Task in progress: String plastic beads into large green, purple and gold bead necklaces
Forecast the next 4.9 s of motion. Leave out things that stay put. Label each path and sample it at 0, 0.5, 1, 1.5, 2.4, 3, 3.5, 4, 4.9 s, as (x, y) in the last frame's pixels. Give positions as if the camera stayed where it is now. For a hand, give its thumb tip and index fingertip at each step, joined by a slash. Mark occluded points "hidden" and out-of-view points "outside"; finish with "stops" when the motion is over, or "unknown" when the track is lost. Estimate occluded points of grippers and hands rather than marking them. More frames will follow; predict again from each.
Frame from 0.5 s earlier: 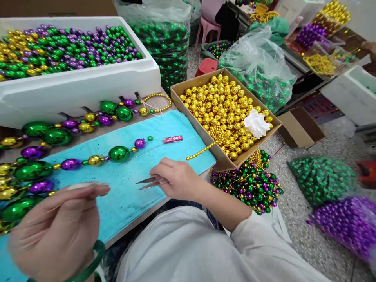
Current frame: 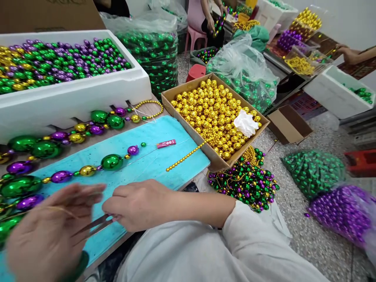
small metal thread snips with ribbon: (97, 226) (73, 125) (188, 138) (153, 176) (176, 154) (175, 155) (240, 172) (184, 160) (158, 153)
strand of small gold beads: (184, 159) (176, 165) (170, 170) (180, 162) (174, 168) (170, 172) (179, 165) (170, 169) (183, 158)
right hand: (111, 212)/(111, 214) (37, 167)/(63, 169) (190, 132)/(193, 132) (161, 169)/(161, 176) (175, 158)/(177, 156) (179, 157)/(179, 158) (242, 176)/(243, 176) (186, 162)/(182, 161) (155, 170)/(158, 170)

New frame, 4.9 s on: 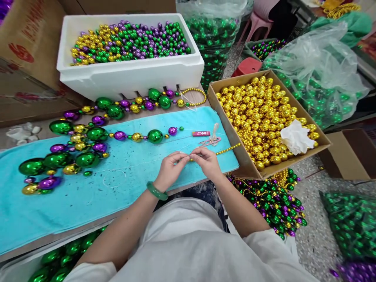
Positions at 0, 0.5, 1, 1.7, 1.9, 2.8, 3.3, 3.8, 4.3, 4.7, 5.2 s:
strand of small gold beads: (219, 153) (218, 152) (218, 152) (214, 153) (213, 153) (204, 158) (219, 149) (218, 150) stops
left hand: (188, 156)/(190, 158) (183, 149)/(183, 151) (191, 149)/(191, 151) (192, 153)/(191, 155) (192, 155)/(191, 157) (191, 149)/(190, 151) (195, 153)/(195, 154) (193, 150)/(192, 151) (192, 150)/(191, 153) (190, 148)/(189, 151) (187, 146)/(187, 147)
right hand: (191, 155)/(192, 156) (194, 151)/(195, 153) (190, 147)/(192, 148) (193, 151)/(192, 144) (193, 153)/(191, 146) (203, 142)/(203, 146) (197, 149)/(195, 152) (192, 148)/(195, 151) (193, 149)/(195, 152) (191, 150)/(193, 153) (190, 150)/(187, 150)

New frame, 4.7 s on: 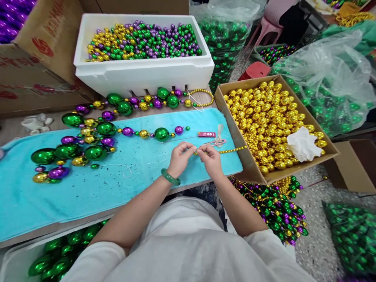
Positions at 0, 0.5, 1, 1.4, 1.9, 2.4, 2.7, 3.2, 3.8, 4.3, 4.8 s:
strand of small gold beads: (223, 152) (222, 152) (227, 152) (226, 152) (205, 156) (211, 152) (211, 148) (225, 147) (200, 158) (196, 155) (181, 159)
left hand: (196, 148)/(195, 151) (194, 145)/(193, 147) (196, 149)/(195, 151) (195, 150)/(194, 151) (187, 153)/(183, 152) (178, 152)/(176, 152) (180, 153)/(176, 153) (196, 154)/(190, 154) (151, 168)/(148, 172) (155, 149)/(153, 147) (237, 147)/(236, 152)
right hand: (197, 150)/(198, 153) (196, 150)/(193, 150) (206, 145)/(203, 146) (200, 149)/(197, 142) (231, 147)/(225, 145) (251, 146)/(248, 144) (262, 138)/(259, 135) (274, 131)/(269, 128) (239, 147)/(237, 146) (235, 147)/(234, 150) (242, 143)/(243, 146)

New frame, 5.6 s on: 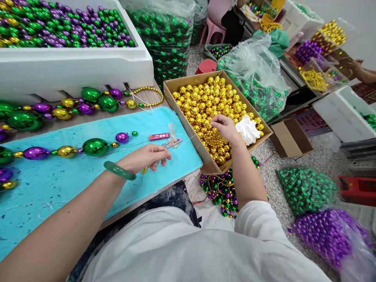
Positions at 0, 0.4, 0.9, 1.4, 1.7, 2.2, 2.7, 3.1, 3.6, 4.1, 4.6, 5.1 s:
strand of small gold beads: (170, 149) (154, 165) (172, 151) (147, 165) (149, 164) (160, 158) (151, 162) (96, 187) (96, 189) (134, 172) (121, 177) (125, 177)
left hand: (174, 155)/(168, 162) (176, 147)/(172, 153) (154, 164)/(156, 167) (104, 183)/(99, 188) (147, 169)/(145, 164) (156, 163)/(157, 150) (161, 162)/(164, 156) (168, 158)/(171, 164) (162, 154)/(164, 161) (72, 194)/(81, 188) (46, 209)/(53, 209) (49, 218)/(56, 211)
right hand: (210, 123)/(211, 124) (181, 144)/(177, 141) (194, 138)/(193, 141) (184, 150)/(183, 153) (181, 150)/(181, 153) (180, 150)/(180, 152) (187, 139)/(187, 142) (201, 127)/(201, 128) (166, 154)/(161, 147) (173, 150)/(175, 151) (176, 151)/(179, 153) (171, 154)/(173, 154)

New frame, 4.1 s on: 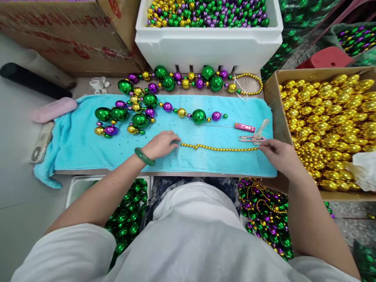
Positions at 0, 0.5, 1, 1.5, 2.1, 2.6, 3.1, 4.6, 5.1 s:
strand of small gold beads: (218, 149) (209, 148) (207, 149) (207, 149) (208, 149) stops
left hand: (178, 143)/(181, 142) (168, 145)/(168, 147) (164, 151)/(166, 149) (165, 151)/(167, 148) (170, 151)/(172, 147) (175, 151)/(176, 149) (180, 150)/(182, 149) (203, 150)/(204, 149) (211, 151)/(211, 149)
right hand: (260, 148)/(259, 149) (261, 149)/(261, 152) (249, 149)/(250, 150) stops

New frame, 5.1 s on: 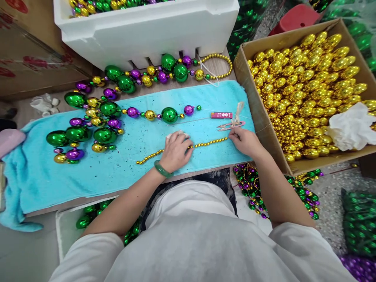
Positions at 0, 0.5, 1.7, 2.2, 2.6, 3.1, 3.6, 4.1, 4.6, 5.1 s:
small metal thread snips with ribbon: (231, 125) (231, 125) (231, 125) (231, 125) (231, 125) (231, 125) (231, 125) (229, 126) (229, 125) (337, 63)
strand of small gold beads: (191, 146) (197, 145) (174, 152) (180, 148) (183, 148) (181, 148) (164, 151) (164, 151) (168, 150) (173, 151)
left hand: (191, 149)/(192, 147) (198, 148)/(198, 145) (203, 144)/(203, 143) (211, 142)/(212, 141) (224, 140)/(223, 139) (224, 137)/(225, 140) (208, 135)/(208, 139) (205, 141)/(206, 146) (231, 137)/(230, 139) (237, 135)/(230, 136)
right hand: (231, 136)/(230, 138) (231, 137)/(230, 138) (231, 137)/(229, 137) (231, 136)/(228, 137) (231, 137)/(228, 137) (227, 140)/(223, 138) (293, 121)/(284, 122) (239, 123)/(235, 124) (234, 125)/(233, 122) (321, 80)/(324, 61)

